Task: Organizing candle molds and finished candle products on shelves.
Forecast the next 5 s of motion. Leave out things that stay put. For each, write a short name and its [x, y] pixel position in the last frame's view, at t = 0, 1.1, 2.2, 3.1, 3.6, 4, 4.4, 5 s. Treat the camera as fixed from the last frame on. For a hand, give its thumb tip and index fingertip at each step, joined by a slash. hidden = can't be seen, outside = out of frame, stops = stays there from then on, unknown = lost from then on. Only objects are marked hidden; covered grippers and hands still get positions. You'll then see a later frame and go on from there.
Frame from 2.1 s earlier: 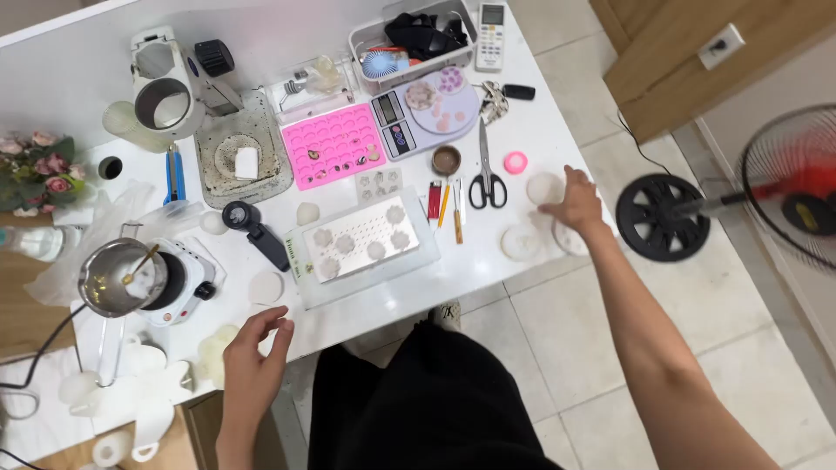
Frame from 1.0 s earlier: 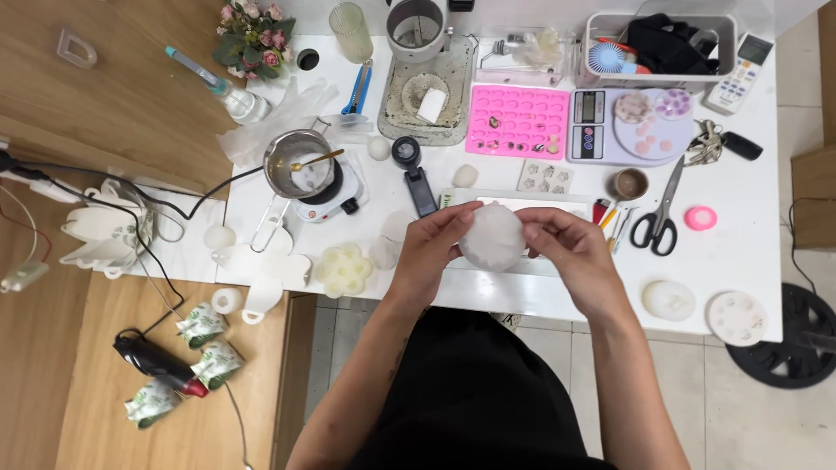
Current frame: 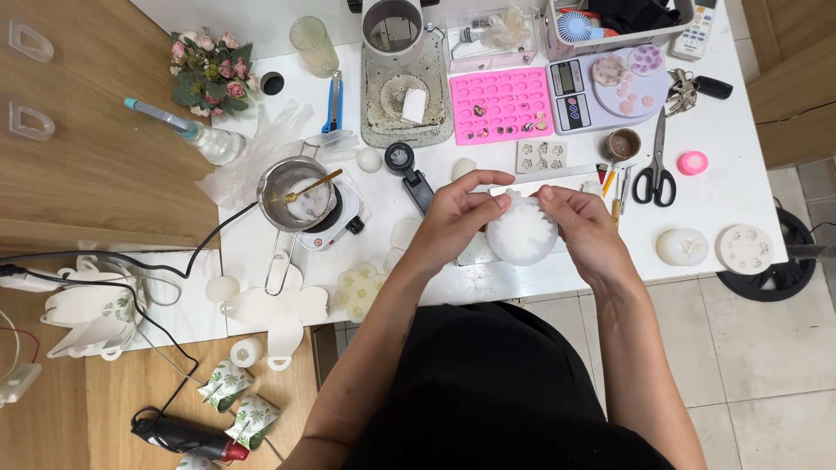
round translucent silicone mold: [521, 230] [545, 203] [541, 203] [522, 207] [525, 213] [527, 223] [519, 223] [534, 178]
large white flower candle: [524, 232] hidden hidden hidden hidden [528, 226] [518, 223] [530, 175]
left hand: [502, 200]/[511, 180] [519, 193]/[526, 189] [528, 192]/[533, 194] [502, 177]/[518, 183] [515, 184]/[523, 202] [521, 186]/[529, 199] [496, 182]/[513, 192] [493, 168]/[480, 157]
right hand: [548, 190]/[523, 202] [555, 200]/[547, 181] [544, 211]/[542, 186] [554, 204]/[540, 198] [557, 189]/[531, 195] [552, 198]/[540, 205] [551, 189]/[527, 201] [549, 177]/[552, 179]

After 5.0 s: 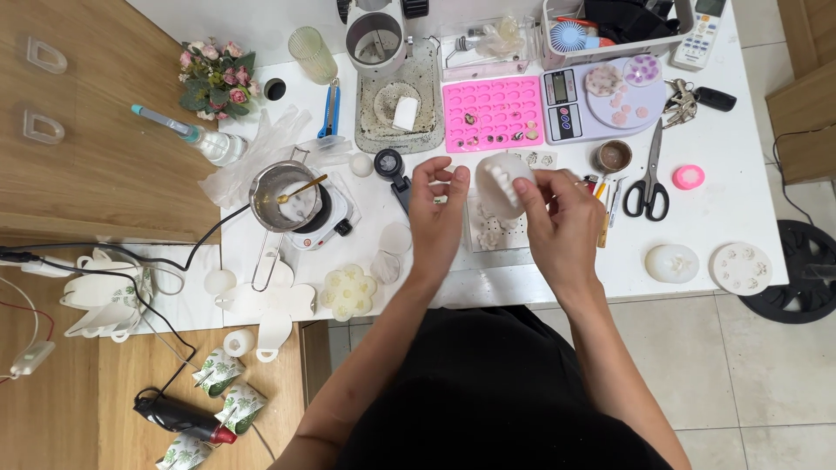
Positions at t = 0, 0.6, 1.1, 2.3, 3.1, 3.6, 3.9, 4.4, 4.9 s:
round translucent silicone mold: [504, 185] [498, 181] [507, 197] [522, 183] [517, 200] [528, 205] [538, 206] [566, 196] [685, 219]
large white flower candle: [500, 183] hidden hidden hidden hidden [508, 212] [528, 209] [536, 214] [512, 206]
left hand: [464, 175]/[456, 164] [482, 185]/[482, 156] [524, 222]/[510, 153] [500, 181]/[506, 158] [505, 195]/[509, 171] [532, 217]/[523, 175] [539, 235]/[544, 182] [549, 240]/[552, 188] [499, 194]/[524, 178]
right hand: [516, 185]/[523, 187] [501, 195]/[520, 180] [528, 183]/[520, 186] [521, 191]/[531, 185] [516, 220]/[533, 145] [522, 231]/[540, 178] [562, 205]/[559, 180] [589, 200]/[587, 184] [726, 229]/[723, 210]

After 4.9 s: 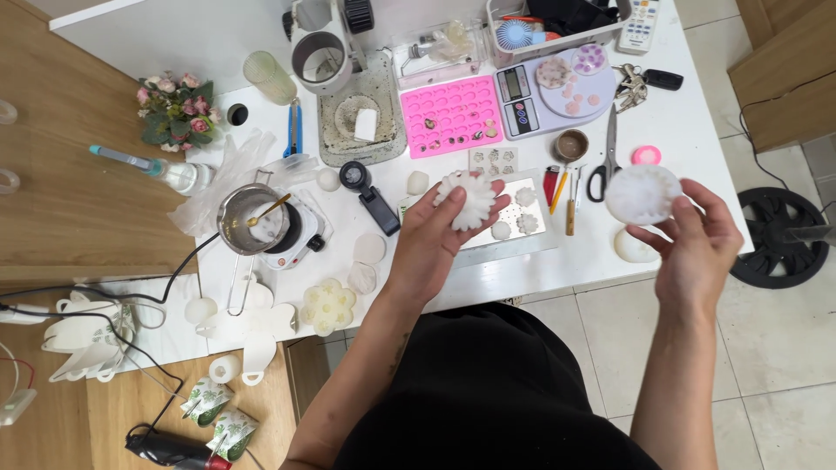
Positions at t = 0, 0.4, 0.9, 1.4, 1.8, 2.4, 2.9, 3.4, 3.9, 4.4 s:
round translucent silicone mold: [643, 195] [707, 185] [699, 189] [691, 193] stops
large white flower candle: [465, 200] [474, 221] [498, 238] [519, 218] [485, 220] [469, 233] [643, 130] [623, 91] [614, 97] [614, 97]
left hand: [455, 190]/[480, 171] [495, 223]/[497, 200] [521, 249]/[485, 214] [541, 240]/[499, 196] [491, 238]/[469, 207] [454, 236]/[461, 235] [445, 249]/[440, 218] [454, 266]/[448, 250] [480, 262]/[462, 234] [458, 263]/[448, 239]
right hand: [683, 200]/[680, 181] [738, 178]/[741, 175] [667, 164]/[668, 150] [528, 200]/[519, 208] [492, 226]/[483, 219] [475, 243]/[470, 226] [659, 135]/[667, 119] [639, 86]/[640, 75] [587, 185]/[586, 162] [519, 249]/[522, 230]

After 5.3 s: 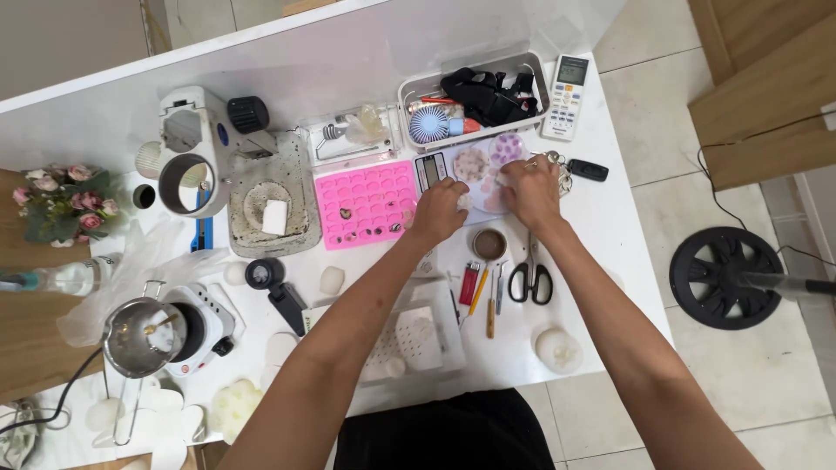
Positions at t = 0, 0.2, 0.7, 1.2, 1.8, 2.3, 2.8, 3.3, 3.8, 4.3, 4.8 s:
small wax flower candle: [343, 326] [343, 326] [343, 326] [339, 337] [416, 220] [472, 163] hidden hidden hidden hidden hidden
small wax flower candle: [421, 326] [421, 326] [421, 326] [407, 328] [508, 194] [490, 157] hidden hidden hidden hidden hidden
small wax flower candle: [361, 343] [361, 343] [361, 343] [361, 343] [361, 343] [361, 343] [361, 343] [367, 319] [471, 180] hidden hidden
small round wax flower candle: [395, 367] [395, 367] [395, 367] [395, 367] [395, 367] [395, 367] [395, 367] [417, 315] [507, 158] hidden hidden
left hand: [461, 214]/[466, 193] [472, 210]/[472, 189] [386, 244]/[380, 224] [334, 360]/[340, 329] [415, 233]/[414, 211] [472, 172]/[471, 152] [353, 303]/[350, 275] [370, 334]/[371, 308] [475, 191]/[478, 168] [486, 175]/[498, 149] [396, 264]/[393, 242]
right hand: [508, 192]/[504, 175] [501, 192]/[495, 175] [471, 258]/[472, 240] [421, 349]/[398, 321] [507, 208]/[516, 188] [497, 168]/[494, 150] [435, 305]/[431, 273] [416, 336]/[413, 308] [513, 173]/[507, 153] [652, 285]/[654, 268] [553, 259]/[563, 231]

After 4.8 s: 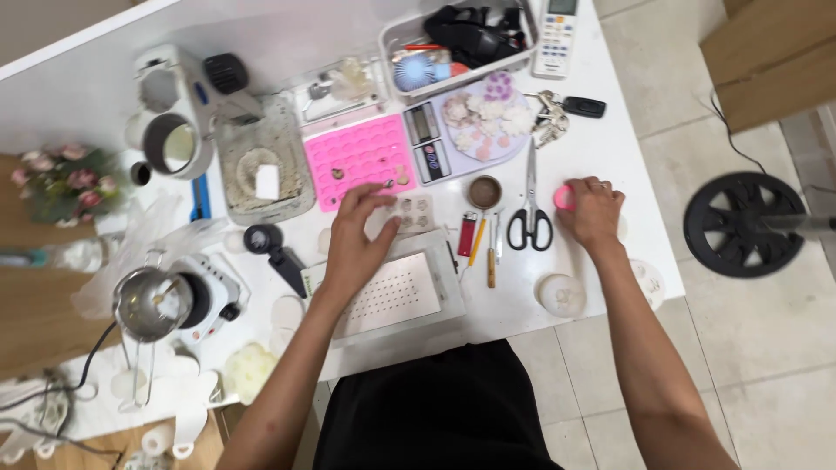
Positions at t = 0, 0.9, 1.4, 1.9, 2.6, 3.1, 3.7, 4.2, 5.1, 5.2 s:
small round pink mold: [564, 197] [373, 272] [350, 261] [378, 219] stops
yellow and wooden-handled craft tools: [483, 253] [483, 253] [483, 253] [483, 253] [483, 253] [483, 253] [483, 253] [483, 253] [497, 264] [496, 262]
left hand: [398, 222]/[393, 200] [366, 274]/[372, 258] [344, 266]/[346, 250] [373, 216]/[368, 210] [306, 263]/[309, 261] [281, 364]/[283, 361] [299, 325]/[302, 321] [290, 355]/[292, 351] [303, 356]/[304, 353] [304, 352]/[304, 350]
right hand: [560, 215]/[570, 185] [430, 248]/[425, 221] [390, 263]/[385, 248] [492, 271]/[494, 266] [440, 193]/[431, 185] [420, 186]/[420, 182] [474, 229]/[473, 226] [447, 174]/[439, 151] [498, 267]/[507, 274] [495, 264]/[505, 270]

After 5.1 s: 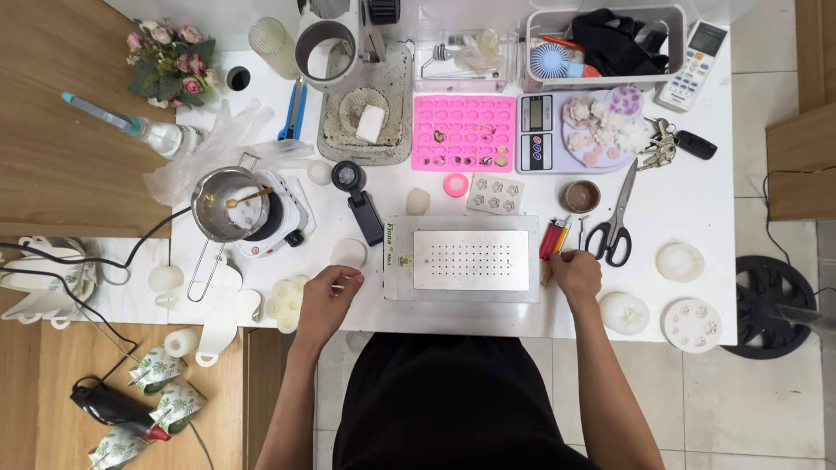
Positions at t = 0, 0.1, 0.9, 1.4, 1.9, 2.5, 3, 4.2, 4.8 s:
yellow and wooden-handled craft tools: [555, 252] [554, 250] [504, 86] [445, 57] [445, 57] [445, 57] [445, 57] [445, 57] hidden
thin metal tweezers: [580, 235] [580, 235] [580, 235] [580, 235] [577, 227] [600, 197] hidden hidden hidden
left hand: [359, 277]/[357, 277] [361, 274]/[359, 274] [357, 235]/[358, 233] [358, 240]/[356, 238] [375, 237]/[369, 229] [333, 265]/[329, 262] [295, 311]/[294, 308] [305, 365]/[284, 311] [175, 375]/[166, 373]
right hand: [550, 257]/[556, 267] [547, 255]/[554, 263] [514, 113]/[531, 104] [543, 82]/[543, 76] [571, 251]/[580, 257] [599, 211]/[609, 217] [471, 27]/[478, 5] [318, 283]/[291, 272] [325, 285]/[337, 318]

